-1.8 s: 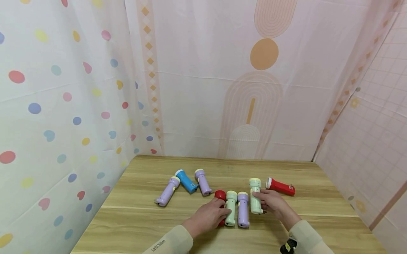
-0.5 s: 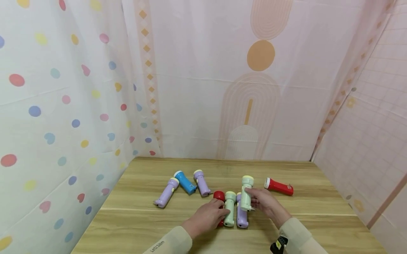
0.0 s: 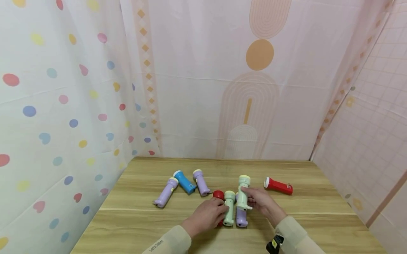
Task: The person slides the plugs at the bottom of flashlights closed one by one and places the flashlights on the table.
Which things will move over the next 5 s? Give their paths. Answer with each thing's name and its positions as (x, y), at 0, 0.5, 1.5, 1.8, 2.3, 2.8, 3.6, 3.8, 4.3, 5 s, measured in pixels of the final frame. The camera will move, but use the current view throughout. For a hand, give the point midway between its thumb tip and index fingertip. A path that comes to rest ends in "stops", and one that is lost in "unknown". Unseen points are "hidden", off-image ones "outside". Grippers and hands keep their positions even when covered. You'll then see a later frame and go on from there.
pale green flashlight: (243, 193) (239, 192) (232, 191) stops
left hand: (217, 211) (218, 204) stops
right hand: (231, 189) (227, 188) (221, 188) stops

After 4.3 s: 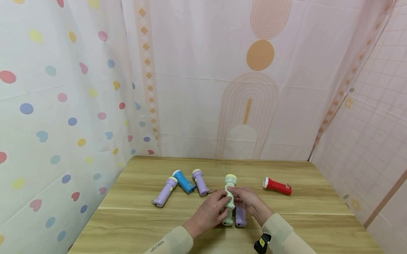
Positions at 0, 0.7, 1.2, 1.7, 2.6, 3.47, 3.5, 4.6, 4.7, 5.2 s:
pale green flashlight: (230, 191) (231, 192) (232, 193) (235, 193) (248, 195) (254, 204) (254, 204) (253, 210) stops
left hand: (220, 202) (220, 203) (221, 203) (220, 203) (216, 209) (216, 213) stops
right hand: (217, 189) (218, 190) (220, 190) (222, 190) (236, 192) (242, 201) (242, 201) (242, 206) stops

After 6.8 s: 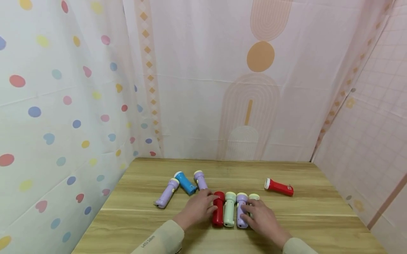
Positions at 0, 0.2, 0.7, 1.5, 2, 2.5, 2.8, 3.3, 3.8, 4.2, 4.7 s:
left hand: (208, 201) (205, 197) (187, 184) (160, 180) (159, 183) (161, 186) (160, 190) (161, 192) stops

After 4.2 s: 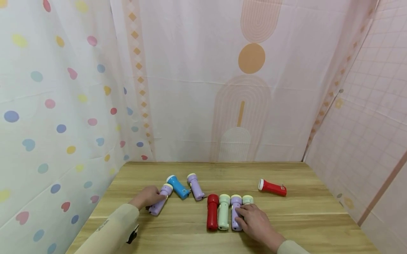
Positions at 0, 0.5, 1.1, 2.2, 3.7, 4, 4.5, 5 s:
light purple flashlight: (160, 200) (160, 201) (159, 200) (168, 194) (188, 195) (190, 195) (192, 192) (197, 190)
left hand: (153, 198) (153, 199) (151, 197) (161, 191) (180, 192) (182, 191) (184, 189) (188, 187)
right hand: (226, 213) (226, 212) (226, 212) (226, 213) (225, 208) (222, 203) (214, 197) (204, 196)

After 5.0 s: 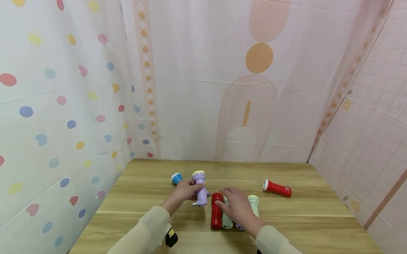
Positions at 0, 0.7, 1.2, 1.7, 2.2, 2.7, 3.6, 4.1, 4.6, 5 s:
right hand: (208, 195) (200, 199) (199, 198) (198, 196) (197, 196) (197, 196) (198, 197) (202, 197) (214, 199) (215, 207)

